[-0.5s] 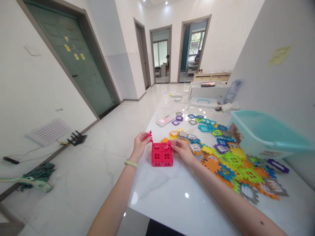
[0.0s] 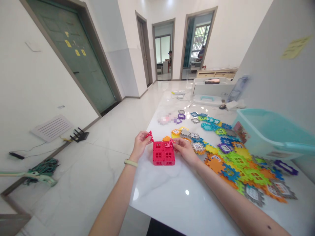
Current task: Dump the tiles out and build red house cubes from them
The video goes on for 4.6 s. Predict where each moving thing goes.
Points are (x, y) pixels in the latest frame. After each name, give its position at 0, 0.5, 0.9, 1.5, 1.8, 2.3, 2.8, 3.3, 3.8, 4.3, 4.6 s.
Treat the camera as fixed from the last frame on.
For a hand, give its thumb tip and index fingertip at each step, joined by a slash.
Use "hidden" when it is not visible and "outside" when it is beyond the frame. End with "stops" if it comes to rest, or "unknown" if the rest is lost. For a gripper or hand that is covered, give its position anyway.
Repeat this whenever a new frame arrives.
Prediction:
left hand: (152, 136)/(148, 134) (153, 138)/(151, 133) (154, 140)/(152, 132) (154, 139)/(153, 136) (153, 140)/(150, 139) (153, 141)/(149, 141) (155, 139)/(153, 140) (155, 141)/(155, 139) (155, 141)/(153, 141) (155, 142)/(153, 142) (154, 142)/(155, 139)

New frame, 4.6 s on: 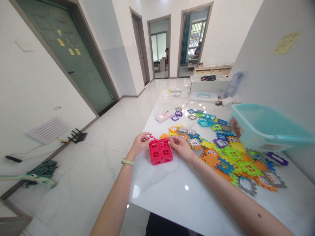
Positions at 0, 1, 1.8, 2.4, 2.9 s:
left hand: (151, 141)/(152, 137) (155, 143)/(154, 143) (156, 141)/(154, 142) (157, 146)/(157, 139) (165, 165)/(169, 143)
right hand: (168, 143)/(167, 141) (162, 150)/(163, 149) (161, 148)/(161, 146) (161, 151)/(165, 149) (194, 137)/(194, 138)

